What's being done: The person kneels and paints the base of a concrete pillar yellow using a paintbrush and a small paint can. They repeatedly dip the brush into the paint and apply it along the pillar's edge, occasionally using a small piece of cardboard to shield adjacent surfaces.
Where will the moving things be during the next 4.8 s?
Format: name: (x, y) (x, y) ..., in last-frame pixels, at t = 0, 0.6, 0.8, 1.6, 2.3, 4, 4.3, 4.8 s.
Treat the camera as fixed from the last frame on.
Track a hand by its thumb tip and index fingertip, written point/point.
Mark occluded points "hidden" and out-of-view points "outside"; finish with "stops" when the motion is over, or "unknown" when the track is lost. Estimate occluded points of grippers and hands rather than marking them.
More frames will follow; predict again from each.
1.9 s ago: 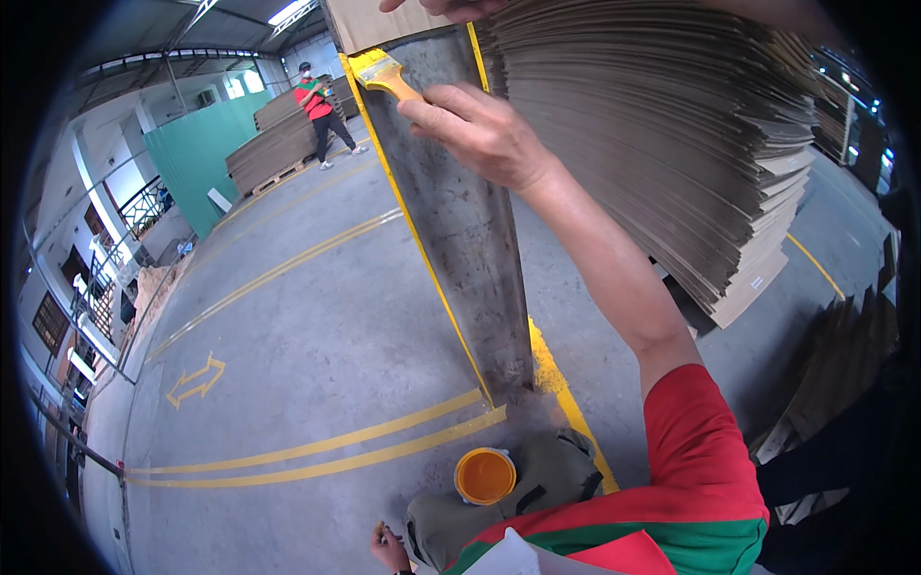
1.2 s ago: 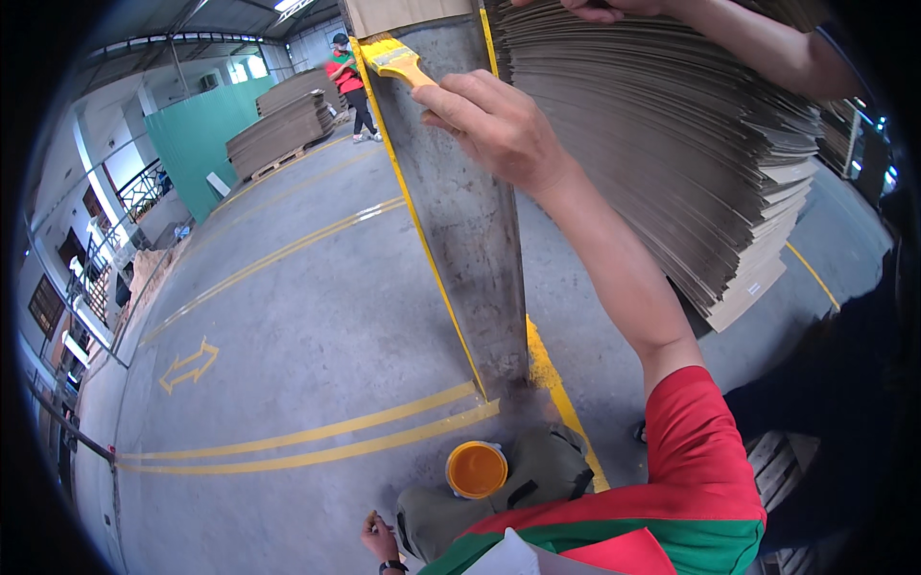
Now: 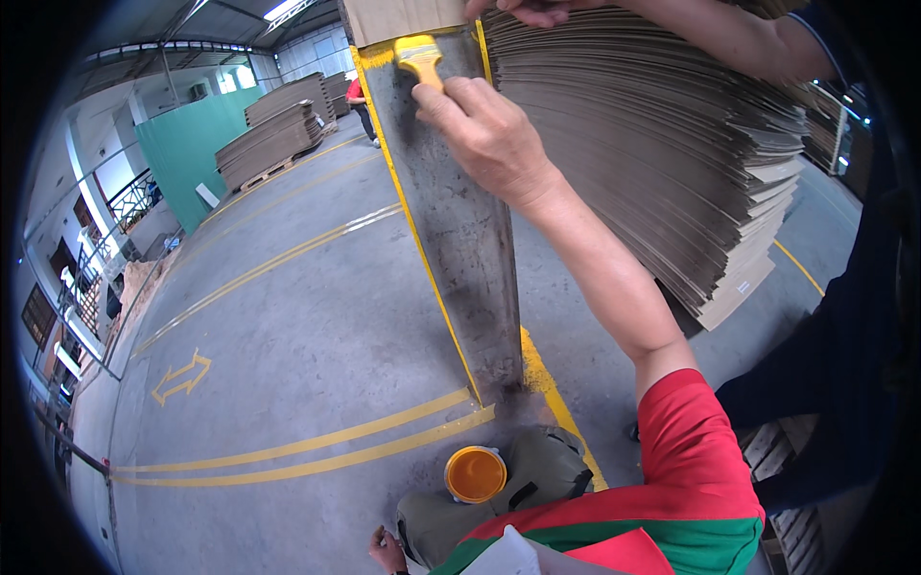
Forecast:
paintbrush with yellow handle: (423, 65) (455, 58) (458, 60) (439, 81) (421, 99) hidden (466, 451) (472, 467)
left hand: (388, 532)/(383, 527) (389, 534)/(383, 527) (391, 533)/(384, 528) (392, 533)/(383, 527) (397, 539)/(386, 532) (371, 519)/(375, 512) (357, 506)/(378, 486) (393, 506)/(394, 497)
right hand: (429, 117)/(425, 92) (458, 102)/(451, 82) (455, 103)/(448, 82) (464, 126)/(450, 101) (444, 132)/(429, 110) unknown

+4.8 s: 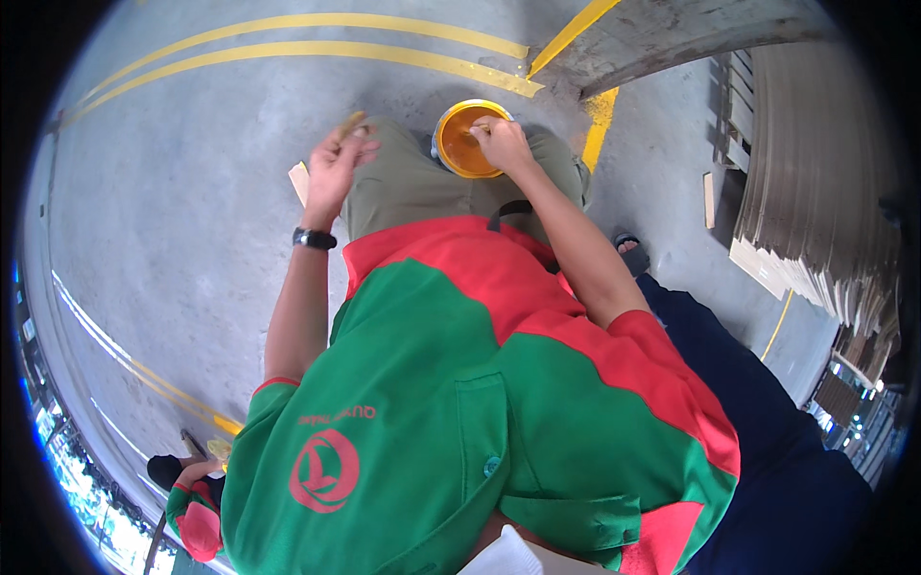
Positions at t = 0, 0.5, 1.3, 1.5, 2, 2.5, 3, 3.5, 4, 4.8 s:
paintbrush with yellow handle: (473, 131) (481, 143) (486, 131) (481, 125) (490, 122) (498, 98) (492, 103) (518, 95) (513, 59) (755, 15)
small can of yellow paint: (473, 139) (473, 139) (477, 137) (483, 135) (485, 123) (494, 91) (488, 97) (500, 89) (497, 50) (585, 19)
left hand: (354, 128)/(360, 115) (427, 128)/(427, 133) (434, 123)/(436, 134) (437, 114)/(438, 127) (438, 95)/(443, 104) (445, 76)/(449, 86) (443, 94)/(449, 103) (454, 104)/(460, 106) (433, 70)/(440, 76) (482, 23)/(496, 33)
right hand: (472, 129)/(475, 125) (492, 141)/(496, 136) (487, 131)/(491, 126) (479, 126)/(484, 123) (494, 121)/(499, 118) (499, 98)/(505, 95) (489, 103)/(495, 101) (531, 96)/(535, 94) (547, 61)/(539, 59) (805, 58)/(783, 42)

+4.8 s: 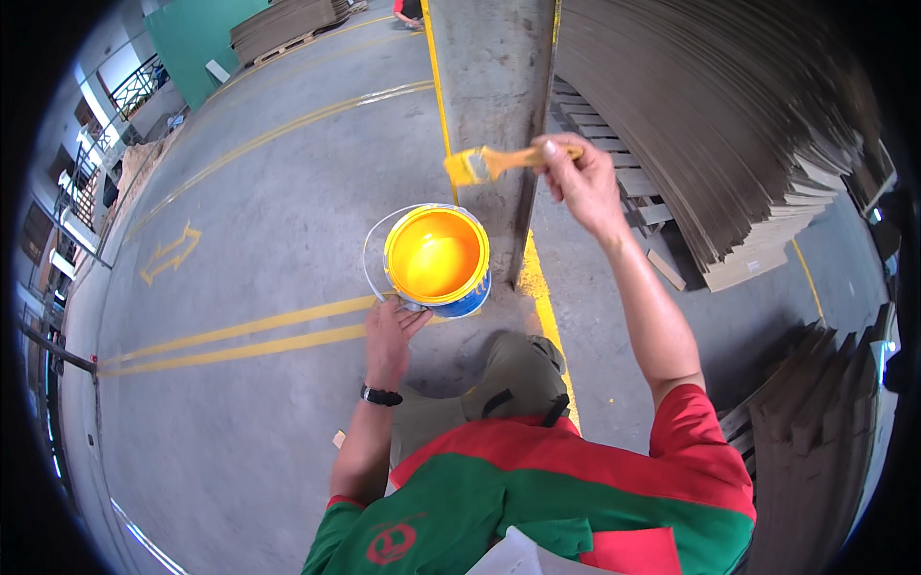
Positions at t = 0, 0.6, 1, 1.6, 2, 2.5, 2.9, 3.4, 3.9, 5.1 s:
paintbrush with yellow handle: (499, 161) outside (485, 127) outside outside outside outside outside outside outside
small can of yellow paint: (437, 259) (438, 295) (434, 324) (446, 340) (441, 341) (435, 347) stops
left hand: (391, 298)/(404, 298) (391, 331)/(402, 333) (395, 354)/(402, 357) (414, 368)/(417, 370) (408, 368)/(416, 367) (401, 371)/(414, 369) (402, 375)/(404, 373) (380, 379)/(382, 381) (378, 377)/(381, 375) (382, 363)/(381, 362)
right hand: (540, 146)/(532, 148) outside (500, 139)/(491, 128) outside outside outside outside outside outside outside

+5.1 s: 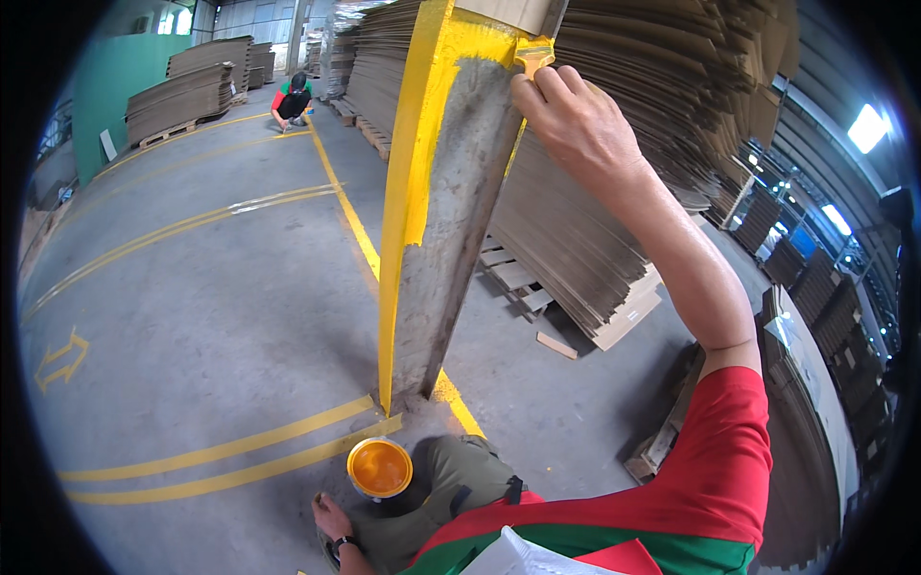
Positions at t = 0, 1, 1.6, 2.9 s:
right hand: (541, 107)/(525, 80) (534, 103)/(530, 73) (525, 95)/(524, 79) (519, 122)/(522, 103)

